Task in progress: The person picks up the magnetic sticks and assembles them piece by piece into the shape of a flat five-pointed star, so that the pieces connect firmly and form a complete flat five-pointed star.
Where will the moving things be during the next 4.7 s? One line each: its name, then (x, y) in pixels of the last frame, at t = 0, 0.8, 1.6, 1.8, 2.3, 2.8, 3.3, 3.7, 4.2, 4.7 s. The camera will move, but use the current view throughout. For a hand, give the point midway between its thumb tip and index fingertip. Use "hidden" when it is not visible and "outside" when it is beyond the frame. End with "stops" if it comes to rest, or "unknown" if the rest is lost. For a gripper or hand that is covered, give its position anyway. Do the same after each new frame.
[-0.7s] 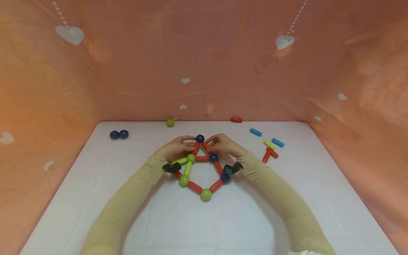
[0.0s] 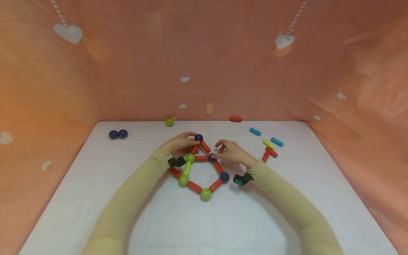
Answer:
dark blue magnetic ball: (199, 138) (195, 139) (181, 152) (177, 158) stops
red magnetic stick: (205, 147) (202, 148) (192, 152) (189, 155) stops
red magnetic stick: (272, 152) (272, 152) (272, 152) (272, 152) (272, 152) (272, 152) (272, 151) (275, 145) (233, 131) (200, 140)
left hand: (197, 140) (195, 141) (182, 149) (179, 156) (192, 157) stops
right hand: (210, 153) (214, 158) (221, 155) (218, 149) (222, 156) (259, 142) (269, 150) (271, 146) (229, 131) (197, 138)

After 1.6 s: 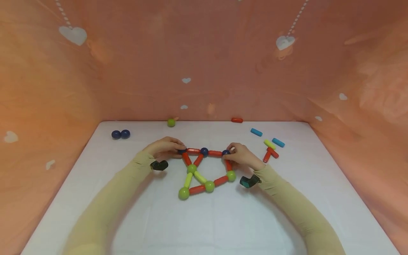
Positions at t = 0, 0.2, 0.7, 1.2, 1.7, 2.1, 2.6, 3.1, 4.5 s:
dark blue magnetic ball: (182, 152) (178, 158) (179, 161) (178, 162) (178, 162) (178, 162) (177, 162) (177, 161) hidden
red magnetic stick: (193, 152) (190, 155) (191, 158) (189, 159) stops
red magnetic stick: (273, 152) (273, 152) (273, 152) (273, 152) (273, 152) (276, 145) (234, 131) (201, 140) (199, 145)
left hand: (183, 149) (181, 156) (193, 158) (194, 156) (194, 156) (194, 156) (194, 156) (194, 156) (197, 152)
right hand: (222, 155) (219, 150) (223, 156) (260, 142) (270, 151) (272, 146) (230, 131) (198, 139) (217, 155)

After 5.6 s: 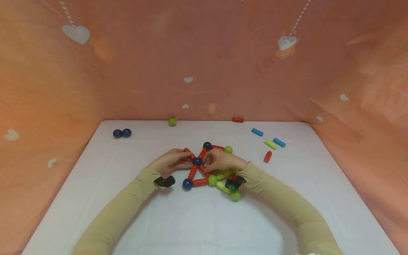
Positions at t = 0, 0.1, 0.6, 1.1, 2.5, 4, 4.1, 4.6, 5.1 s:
magnetic stick-and-ball star frame: (211, 172) (211, 172) (215, 165) (215, 165) (215, 164) (219, 166) (219, 167) (212, 175) (205, 174)
dark blue magnetic ball: (187, 184) (187, 184) (209, 188) (208, 189) (207, 188) (207, 188) (199, 185) (184, 177) hidden
red magnetic stick: (193, 173) (192, 173) (206, 176) (205, 176) (205, 175) (205, 176) (201, 173) (193, 169) (190, 160)
red magnetic stick: (189, 154) (189, 154) (193, 159) (191, 159) (192, 158) (196, 156) (195, 154) (199, 151) (200, 148)
green magnetic ball: (172, 122) (172, 122) (172, 122) (172, 122) (176, 130) (187, 149) (187, 146) (197, 142) (201, 138)
left hand: (189, 156) (189, 156) (193, 161) (182, 155) (175, 130) (187, 153) (188, 151) (195, 147) (197, 143)
right hand: (201, 168) (201, 168) (204, 164) (197, 164) (198, 161) (219, 143) (224, 146) (229, 157) (233, 162)

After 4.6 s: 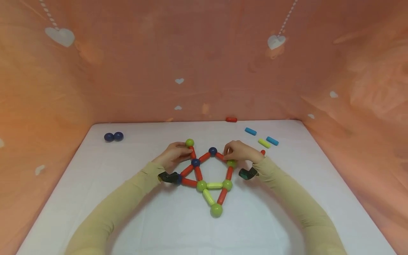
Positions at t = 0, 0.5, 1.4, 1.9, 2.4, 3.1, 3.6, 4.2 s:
magnetic stick-and-ball star frame: (206, 176) (198, 176) (198, 176) (198, 176) (198, 175) (197, 176) (198, 175) (205, 172)
dark blue magnetic ball: (177, 179) hidden hidden hidden hidden (167, 170) (169, 181) (198, 199)
red magnetic stick: (187, 171) (183, 162) (183, 162) (184, 161) (185, 161) (182, 165) (179, 172) (195, 186)
red magnetic stick: (193, 152) (194, 149) (194, 148) (194, 149) (194, 149) (193, 149) (185, 154) (182, 170)
green magnetic ball: (190, 143) (194, 140) (194, 139) (193, 137) (194, 138) (195, 139) (184, 144) (171, 166)
red magnetic stick: (263, 152) (263, 152) (212, 140) (201, 143) (203, 145) (202, 146) (193, 147) (181, 158)
left hand: (188, 149) (190, 144) (189, 144) (193, 139) (194, 139) (195, 141) (185, 144) (175, 159)
right hand: (222, 158) (226, 163) (209, 144) (199, 143) (213, 159) (216, 159) (219, 162) (214, 150)

